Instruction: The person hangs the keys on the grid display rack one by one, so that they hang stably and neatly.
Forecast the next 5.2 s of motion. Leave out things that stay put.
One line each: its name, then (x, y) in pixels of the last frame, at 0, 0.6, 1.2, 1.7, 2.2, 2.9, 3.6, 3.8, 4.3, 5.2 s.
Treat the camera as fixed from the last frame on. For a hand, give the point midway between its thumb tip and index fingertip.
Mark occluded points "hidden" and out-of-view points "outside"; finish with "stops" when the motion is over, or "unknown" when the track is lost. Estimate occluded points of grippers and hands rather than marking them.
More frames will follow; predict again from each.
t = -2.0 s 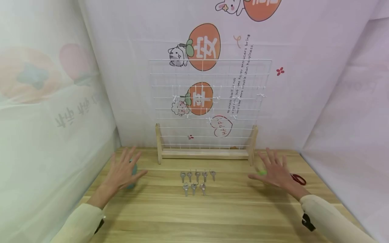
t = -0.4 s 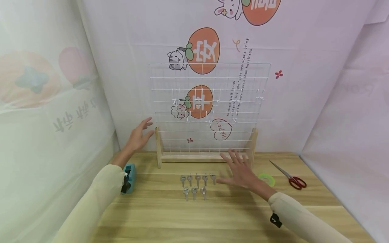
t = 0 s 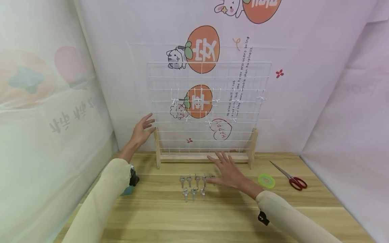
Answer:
silver key with ring: (182, 181) (182, 181) (182, 181) (182, 181) (182, 181) (183, 155) (176, 118) (174, 113) stops
right hand: (211, 168) (197, 168) (186, 172) (184, 177) (184, 174) (185, 148) (179, 109) (176, 103) (175, 102) (187, 124)

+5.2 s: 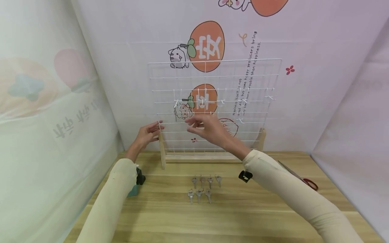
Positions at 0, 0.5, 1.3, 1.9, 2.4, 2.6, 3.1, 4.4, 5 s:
silver key with ring: (194, 182) (194, 182) (194, 182) (194, 182) (194, 180) (194, 178) (196, 166) (204, 114) (203, 110)
right hand: (190, 127) (195, 144) (200, 164) (198, 173) (197, 175) (197, 172) (199, 162) (209, 108) (207, 102)

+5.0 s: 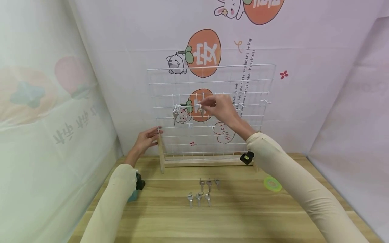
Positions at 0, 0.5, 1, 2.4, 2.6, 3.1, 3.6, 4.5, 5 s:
silver key with ring: (202, 185) (202, 185) (202, 185) (202, 185) (202, 185) (202, 184) (202, 181) (212, 152) (216, 138)
right hand: (205, 106) (206, 110) (209, 126) (207, 171) (206, 175) (203, 179) (205, 174) (216, 147) (220, 131)

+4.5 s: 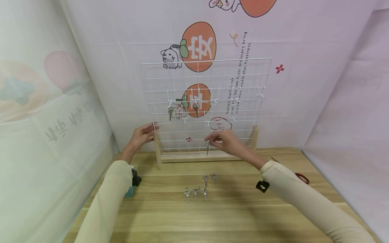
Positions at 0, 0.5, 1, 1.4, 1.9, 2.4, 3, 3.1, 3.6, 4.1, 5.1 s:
silver key with ring: (208, 148) (211, 133) (217, 111) (217, 110) stops
right hand: (211, 143) (215, 127) (220, 106) (221, 102) (221, 106) (220, 118) (218, 141) (217, 144) (213, 157) (212, 167) (209, 169)

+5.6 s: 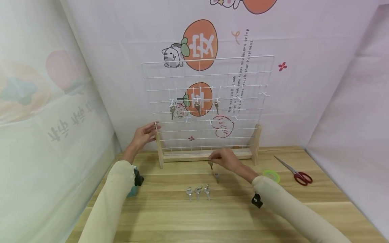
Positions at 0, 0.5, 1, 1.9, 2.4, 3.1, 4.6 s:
silver key with ring: (211, 165) (218, 153) (227, 141) (243, 110) (238, 106) stops
right hand: (214, 160) (221, 148) (231, 133) (249, 101) (249, 99) (248, 110) (226, 154)

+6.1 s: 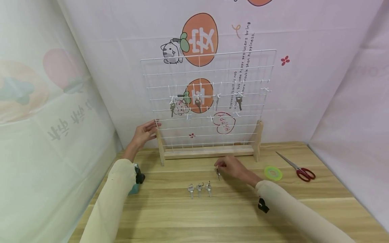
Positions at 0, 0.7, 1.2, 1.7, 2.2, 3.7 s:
silver key with ring: (218, 173) (224, 164) (233, 152) (245, 141) (260, 121) (267, 98)
right hand: (221, 167) (228, 158) (237, 148) (250, 134) (266, 115) (274, 97)

